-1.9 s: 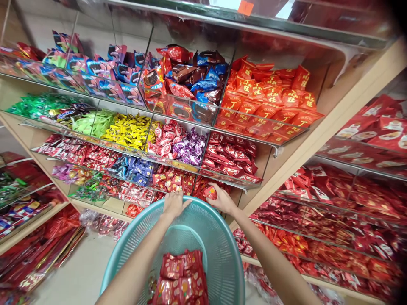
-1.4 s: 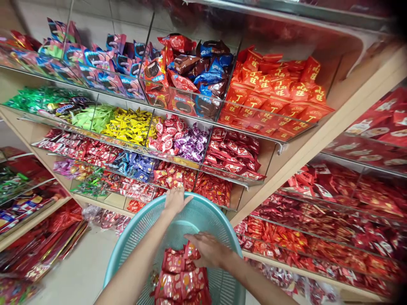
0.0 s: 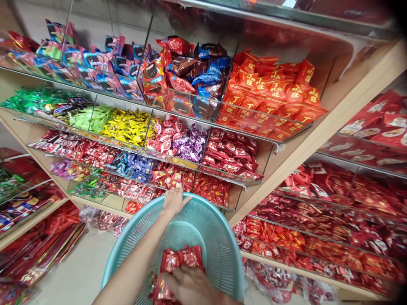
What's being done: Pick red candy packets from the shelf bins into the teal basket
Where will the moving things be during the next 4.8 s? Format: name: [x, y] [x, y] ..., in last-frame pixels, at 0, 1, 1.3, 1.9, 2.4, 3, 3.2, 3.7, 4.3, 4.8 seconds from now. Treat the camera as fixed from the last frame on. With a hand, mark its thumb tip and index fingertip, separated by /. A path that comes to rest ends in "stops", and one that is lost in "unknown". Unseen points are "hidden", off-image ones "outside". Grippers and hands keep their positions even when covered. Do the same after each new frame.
teal plastic basket: [174, 256] [175, 252] [175, 250] [174, 247] [175, 246] [173, 248] [174, 248] [173, 251] [173, 252] [173, 256]
right hand: [166, 303]/[161, 278] [212, 203]/[208, 192] [210, 202]/[208, 194] [206, 192]/[210, 195] [199, 193]/[208, 186] [202, 196]/[207, 194] [201, 197]/[207, 193] [202, 197]/[207, 194] [201, 199]/[206, 187] [206, 196]/[209, 187]

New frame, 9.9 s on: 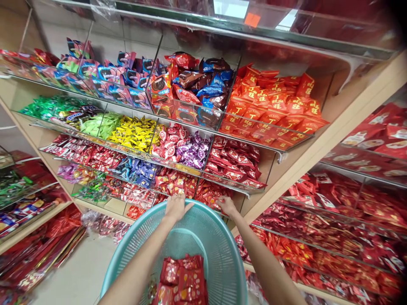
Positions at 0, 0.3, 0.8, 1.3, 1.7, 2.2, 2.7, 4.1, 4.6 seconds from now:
red candy packet: hidden hidden hidden [213, 199] [212, 200] [217, 204] [177, 296] [169, 289] [170, 288]
right hand: [216, 200]/[217, 200] [212, 196]/[213, 197] [206, 198]/[212, 197] [207, 200]/[210, 195] [207, 201]/[210, 197] [218, 204]/[217, 199] outside/[173, 283] [165, 293]/[170, 267] [168, 291]/[172, 270]

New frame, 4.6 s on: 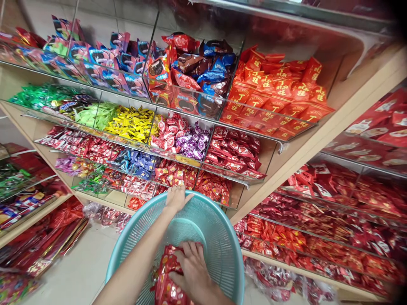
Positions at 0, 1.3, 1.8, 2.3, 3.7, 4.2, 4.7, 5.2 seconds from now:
red candy packet: hidden hidden hidden hidden [207, 228] [192, 300] stops

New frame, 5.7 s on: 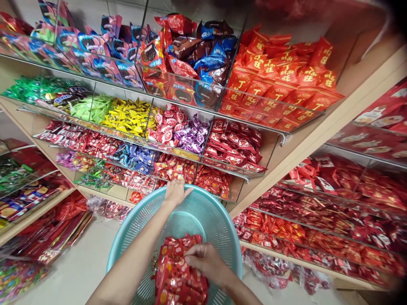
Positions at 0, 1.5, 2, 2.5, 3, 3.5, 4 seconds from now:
teal plastic basket: [175, 247] [175, 239] [175, 238] [174, 239] [174, 240] [175, 243] [175, 244]

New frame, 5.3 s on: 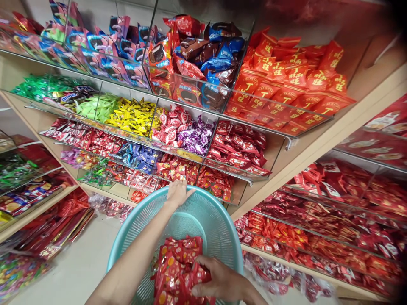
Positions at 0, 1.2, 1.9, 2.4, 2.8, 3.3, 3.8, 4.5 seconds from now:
red candy packet: [200, 276] [188, 280] [199, 266] [202, 263] [191, 273] hidden hidden hidden
right hand: [196, 296]/[191, 274] outside/[175, 302] [193, 267]/[195, 264] [199, 267]/[198, 256] outside/[179, 276] [176, 268]/[172, 254] [165, 264]/[164, 245] [163, 257]/[166, 243]

